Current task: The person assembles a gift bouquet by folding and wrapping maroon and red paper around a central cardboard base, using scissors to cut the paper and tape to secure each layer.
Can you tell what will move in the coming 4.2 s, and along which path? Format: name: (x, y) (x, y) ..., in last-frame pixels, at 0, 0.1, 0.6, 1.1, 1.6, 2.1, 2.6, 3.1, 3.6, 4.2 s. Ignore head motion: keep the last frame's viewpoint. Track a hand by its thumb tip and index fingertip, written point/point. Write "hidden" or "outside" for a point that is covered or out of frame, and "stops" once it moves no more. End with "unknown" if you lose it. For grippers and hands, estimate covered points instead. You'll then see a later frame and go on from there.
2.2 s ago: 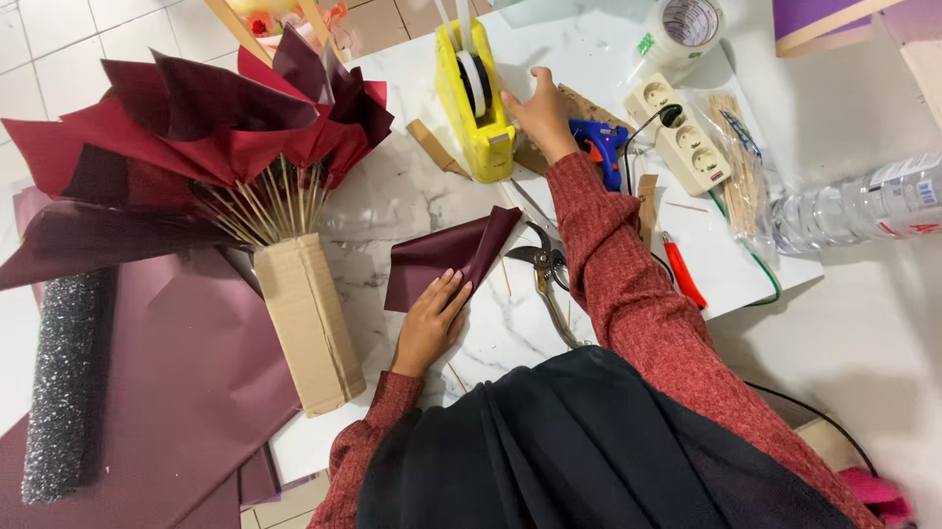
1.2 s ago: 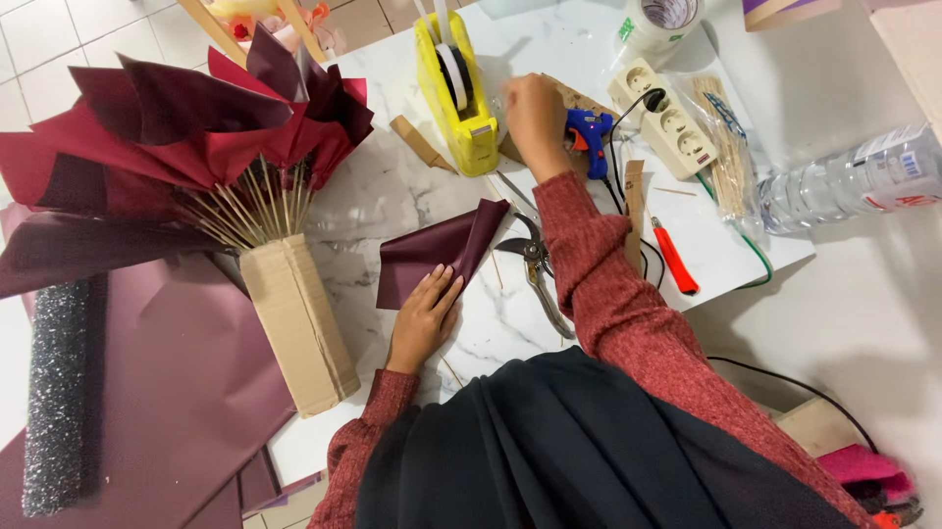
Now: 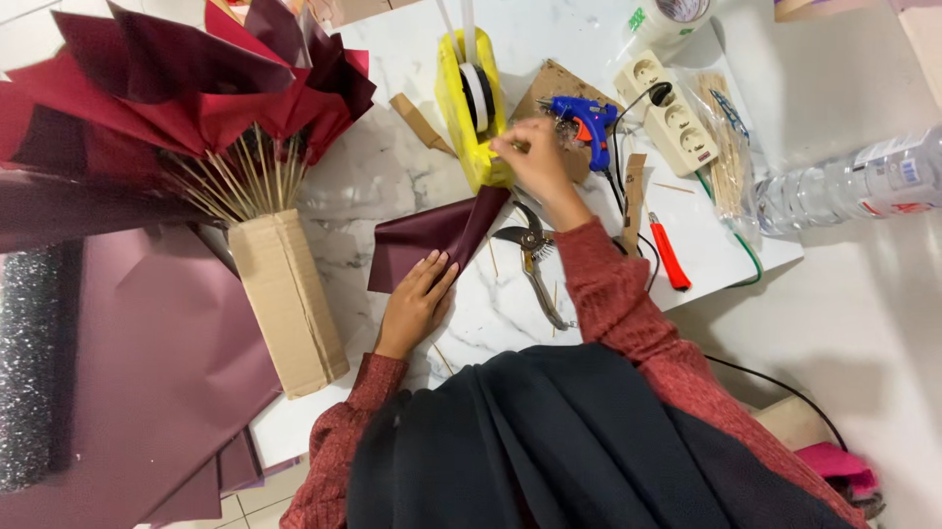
clear tape strip: hidden hidden (505, 163) (512, 167) (458, 252) (440, 253) (420, 228) (413, 251) (402, 251) (444, 264)
right hand: (492, 148)/(498, 147) (494, 144)/(498, 149) (502, 166)/(507, 163) (510, 172)/(514, 170) (470, 261)/(451, 249) (459, 256)/(436, 250) (442, 257)/(406, 216) (455, 265)/(410, 248) (454, 265)/(409, 251) (457, 266)/(446, 232)

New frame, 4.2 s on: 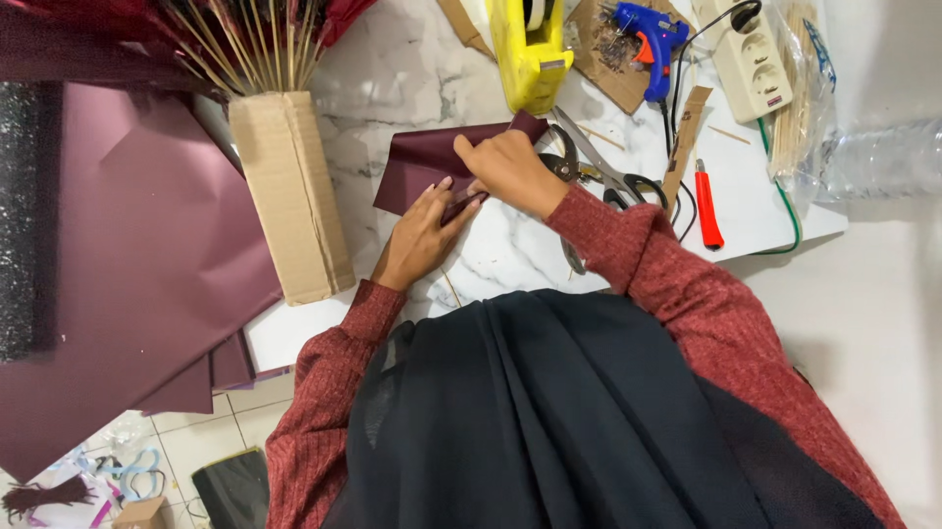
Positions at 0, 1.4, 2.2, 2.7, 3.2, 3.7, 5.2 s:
folded maroon paper cone: (442, 159) (446, 161) (328, 105) (241, 1) outside outside outside
paper bouquet with cardboard base: (265, 81) (265, 81) (265, 81) (223, 60) (237, 62) (260, 54) (269, 76)
left hand: (462, 226)/(478, 205) (449, 232)/(457, 187) (344, 182)/(337, 142) (239, 125)/(200, 81) (199, 78)/(136, 9) (191, 58)/outside (145, 51)/outside
right hand: (473, 192)/(467, 153) (466, 190)/(463, 185) (374, 230)/(347, 193) (284, 128)/(294, 109) (260, 69)/(262, 51) (311, 74)/(318, 61) (210, 56)/(234, 53)

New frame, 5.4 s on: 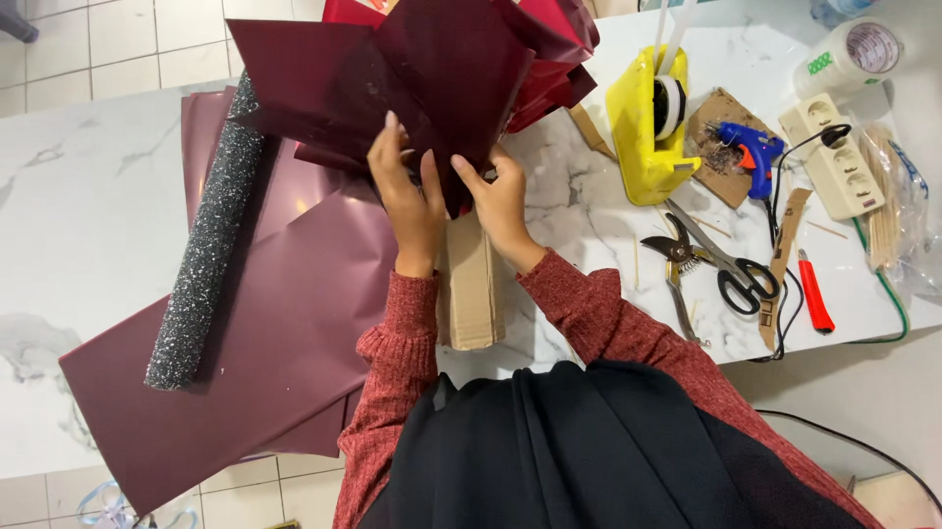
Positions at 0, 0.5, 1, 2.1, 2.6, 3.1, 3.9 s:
folded maroon paper cone: (456, 82) (446, 87) (454, 94) (464, 124) (461, 96) (455, 93) (444, 98)
left hand: (424, 152)/(386, 118) (443, 158)/(429, 118) (443, 178)/(447, 157) (474, 202)/(460, 188) (484, 213)/(474, 183) (480, 220)/(473, 196) (473, 224)/(471, 197)
right hand: (452, 150)/(459, 147) (453, 169)/(467, 169) (462, 159)/(478, 175) (461, 175)/(465, 165) (466, 151)/(483, 159) (449, 169)/(425, 158) (458, 165)/(425, 164)

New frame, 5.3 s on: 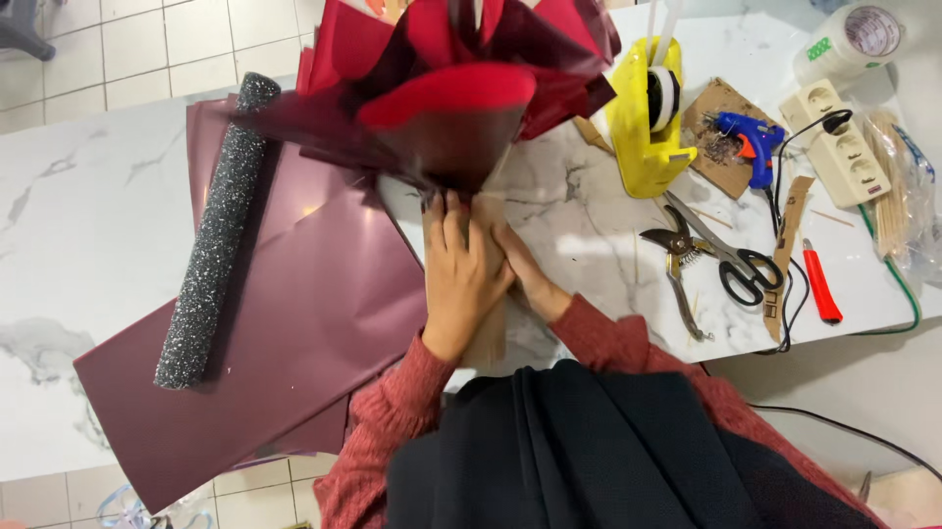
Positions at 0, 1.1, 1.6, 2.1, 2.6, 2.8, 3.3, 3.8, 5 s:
folded maroon paper cone: (449, 125) (470, 128) (458, 128) (478, 133) (468, 127) (466, 127) (475, 128) (469, 119) (480, 115)
paper bouquet with cardboard base: (453, 169) (466, 208) (465, 209) (463, 212) (459, 212) (462, 212) stops
left hand: (501, 247)/(475, 203) (517, 301)/(488, 248) (518, 302)/(492, 255) (520, 297)/(491, 253) (520, 300)/(489, 251) (520, 300)/(487, 255) (518, 298)/(487, 257) (518, 299)/(486, 249) (519, 304)/(496, 244)
right hand: (495, 222)/(477, 205) (466, 256)/(432, 229) (442, 241)/(411, 228) (433, 223)/(393, 220) (428, 219)/(395, 207) (426, 219)/(396, 202) (416, 226)/(392, 196) (397, 220)/(402, 190) (397, 197)/(416, 184)

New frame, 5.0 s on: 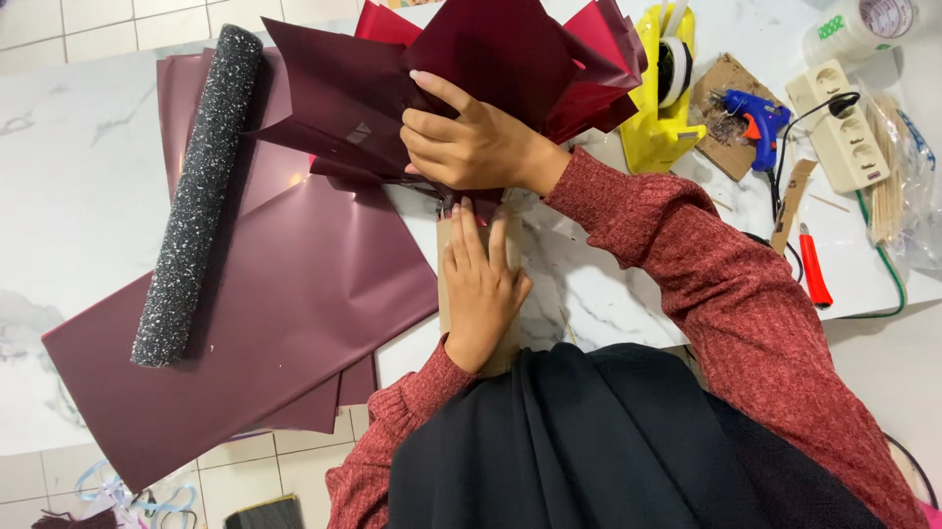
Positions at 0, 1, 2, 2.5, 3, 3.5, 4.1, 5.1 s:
folded maroon paper cone: (490, 71) (488, 66) (490, 62) (494, 68) (476, 56) (491, 70) (469, 120) (456, 122)
right hand: (398, 158)/(419, 144) (410, 166)/(422, 145) (407, 141)/(404, 128) (447, 151)/(416, 135) (426, 157)/(386, 112) (461, 178)/(420, 154) (674, 108)/(695, 77) (684, 150)/(685, 142)

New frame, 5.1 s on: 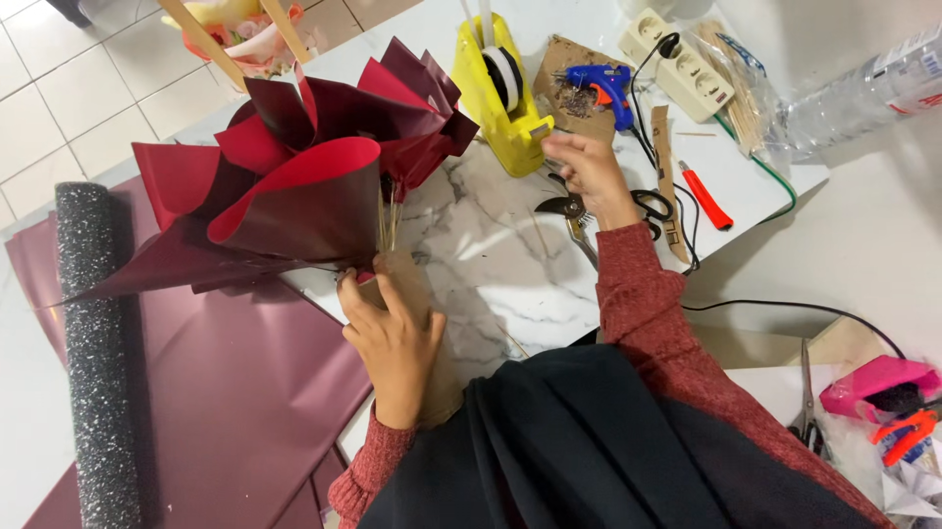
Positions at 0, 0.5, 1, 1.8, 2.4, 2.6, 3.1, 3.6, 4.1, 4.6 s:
folded maroon paper cone: (312, 206) (309, 206) (336, 208) (343, 200) (332, 170) (331, 168) (337, 165) stops
clear tape strip: (556, 132) (549, 134) (482, 203) (325, 298) (333, 278) stops
left hand: (429, 317)/(380, 276) (430, 317)/(382, 275) (433, 315)/(384, 277) (427, 301)/(393, 298) (432, 316)/(386, 278) (432, 315)/(387, 277) (433, 313)/(391, 282) (432, 314)/(394, 287) (432, 314)/(392, 286) (429, 313)/(387, 285)
right hand: (543, 142)/(544, 133) (547, 139)/(545, 136) (489, 199)/(471, 187) (360, 311)/(313, 314) (357, 261)/(345, 273) (351, 263)/(344, 274) (350, 266)/(352, 276) (360, 255)/(358, 269) (360, 268)/(361, 274) (358, 264)/(372, 273)

